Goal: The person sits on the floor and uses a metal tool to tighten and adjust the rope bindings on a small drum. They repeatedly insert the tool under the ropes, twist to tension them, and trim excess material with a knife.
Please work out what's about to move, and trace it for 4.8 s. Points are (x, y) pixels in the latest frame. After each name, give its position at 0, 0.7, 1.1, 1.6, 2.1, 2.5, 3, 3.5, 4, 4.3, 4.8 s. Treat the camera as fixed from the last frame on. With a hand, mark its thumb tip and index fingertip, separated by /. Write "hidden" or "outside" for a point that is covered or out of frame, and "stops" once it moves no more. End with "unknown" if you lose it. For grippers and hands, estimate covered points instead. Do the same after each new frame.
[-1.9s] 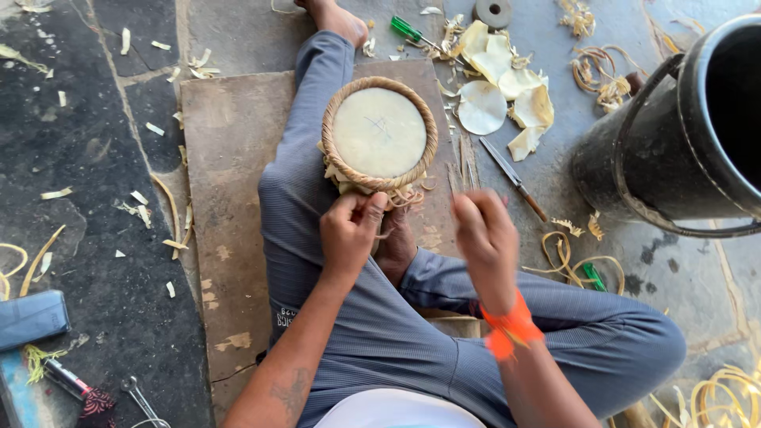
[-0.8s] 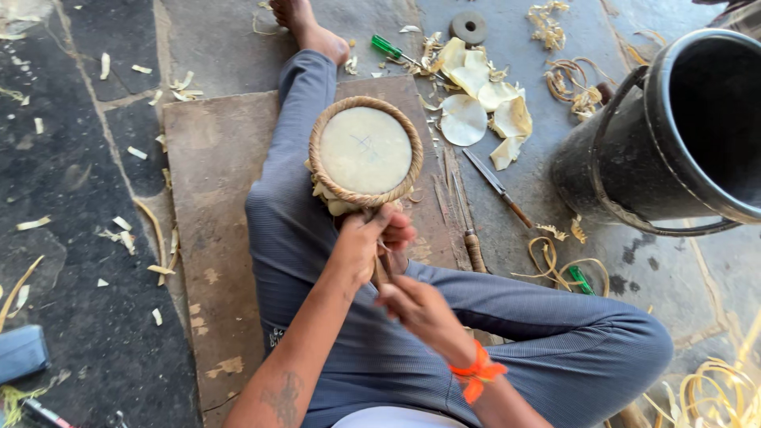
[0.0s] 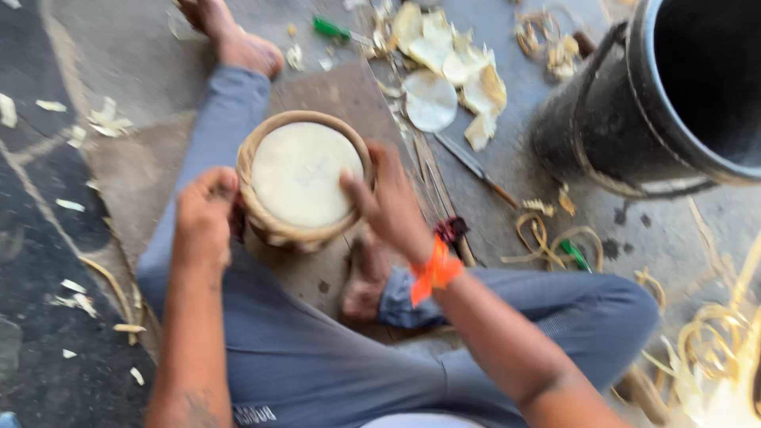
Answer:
small red laced drum: (304, 181) (300, 195) (289, 193) (297, 215) (294, 213) (305, 213) (290, 219) (299, 193) (297, 183) (300, 187) (292, 190)
short tapered rawhide strip: (115, 282) (115, 282) (115, 282) (113, 284) (111, 286) (66, 258) (355, 321) (366, 248) (357, 247) (355, 251) (327, 258)
left hand: (243, 198)/(253, 192) (379, 243)/(367, 229) (380, 232)/(364, 232) (109, 283)/(107, 287) (121, 304)/(108, 305) (106, 297)/(103, 300) (347, 327)/(342, 325) (339, 254)/(335, 241) (344, 235)/(333, 240) (352, 276)/(348, 259) (331, 286)/(334, 282)
right hand: (347, 181)/(362, 149) (379, 265)/(381, 266) (372, 232)/(363, 216) (360, 266)/(351, 254) (350, 261)/(345, 251) (353, 258)/(349, 245) (380, 321)/(352, 304) (378, 260)/(372, 243) (365, 253)/(363, 245) (364, 255)/(355, 242) (343, 261)/(328, 251)

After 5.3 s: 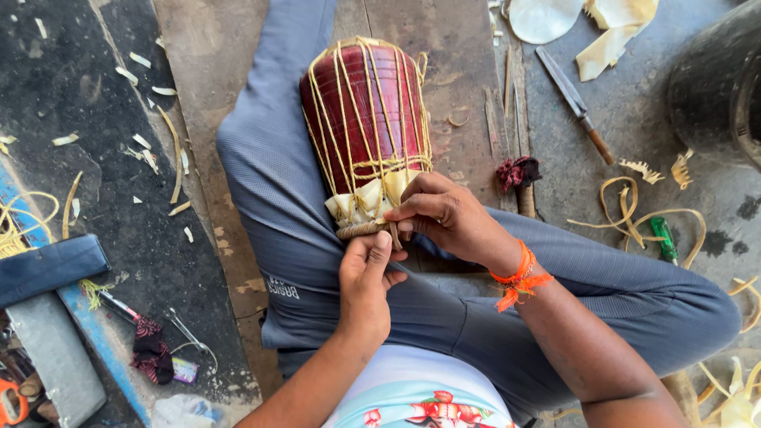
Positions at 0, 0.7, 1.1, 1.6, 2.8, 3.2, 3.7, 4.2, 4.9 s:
wooden-handled knife: (575, 106) (575, 106) (575, 106) (575, 106) (529, 222) (486, 309) (479, 308) (471, 311) (462, 311)
short tapered rawhide strip: (385, 220) hidden hidden hidden (457, 227) stops
left hand: (383, 237)/(393, 236) (403, 232)/(410, 237) (391, 217)/(405, 227) (395, 212)/(424, 241) (431, 245)/(430, 239) (435, 250)/(436, 241) stops
right hand: (404, 229)/(388, 214) (405, 226)/(393, 213) (404, 225)/(398, 214) (406, 228)/(400, 216) (522, 217)/(528, 185) (472, 303)/(470, 243) (466, 302)/(464, 240) (458, 303)/(459, 242) (444, 299)/(451, 245)

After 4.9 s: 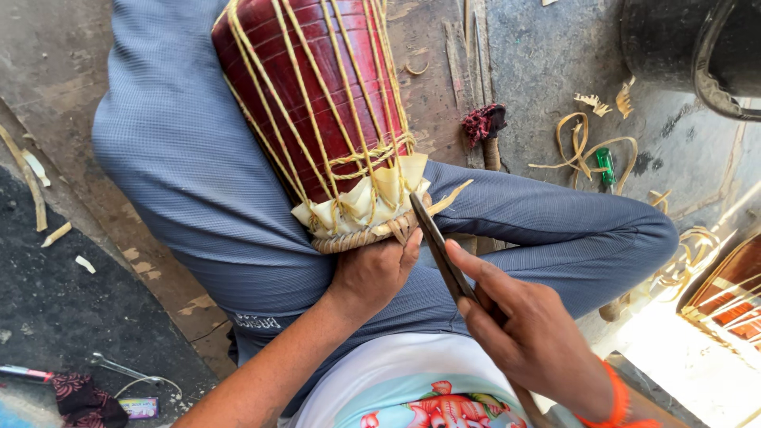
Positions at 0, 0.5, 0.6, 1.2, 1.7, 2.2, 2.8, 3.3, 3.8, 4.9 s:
small red laced drum: (326, 119) (332, 119) (332, 119) (337, 119) (339, 118) (341, 118) (342, 115) stops
wooden-handled knife: (471, 303) (452, 289) (460, 293) (472, 307) (470, 306) (474, 316) (474, 316) (477, 323) (470, 311) (470, 314)
right hand: (460, 301)/(451, 234) (448, 287)/(446, 227) (462, 290)/(458, 229) (475, 307)/(464, 242) (470, 301)/(460, 237) (468, 309)/(457, 246) (477, 315)/(460, 247) (476, 319)/(458, 251) (466, 303)/(451, 240) (470, 309)/(448, 240)

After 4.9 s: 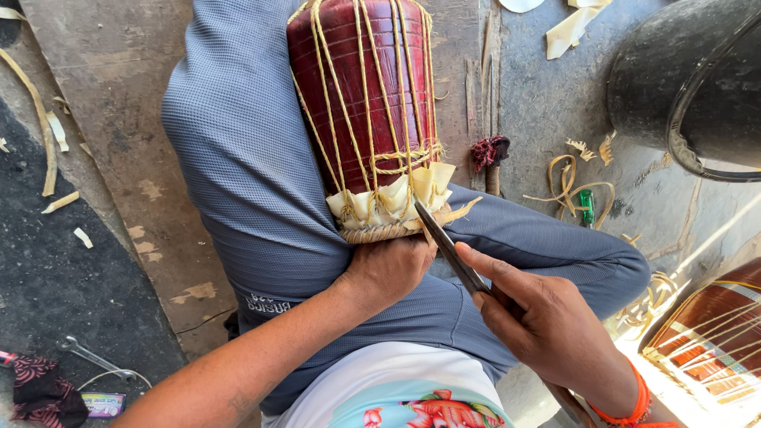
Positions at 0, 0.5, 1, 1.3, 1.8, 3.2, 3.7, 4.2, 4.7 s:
small red laced drum: (371, 119) (370, 119) (370, 115) (373, 114) (363, 103) (400, 94) (382, 78) (376, 79) (390, 80)
wooden-handled knife: (490, 300) (494, 303) (497, 305) (496, 303) (516, 307) (576, 106) stops
wooden-handled awl: (492, 169) (492, 169) (492, 169) (492, 169) (492, 169) (539, 135) (483, 270) (466, 275) (479, 289)
left hand: (432, 246)/(423, 241) (430, 244)/(422, 239) (431, 242)/(419, 241) (431, 242)/(420, 240) (426, 233)/(410, 233) (419, 189)/(417, 174) (405, 162)/(383, 165) (401, 163)/(379, 169) (415, 173)/(399, 175)
right hand: (479, 303)/(463, 239) (484, 304)/(461, 241) (485, 301)/(458, 238) (478, 298)/(455, 238) (486, 259)/(473, 216) (563, 99)/(572, 98) (459, 274)/(454, 222) (443, 268)/(423, 224) (457, 268)/(419, 230)

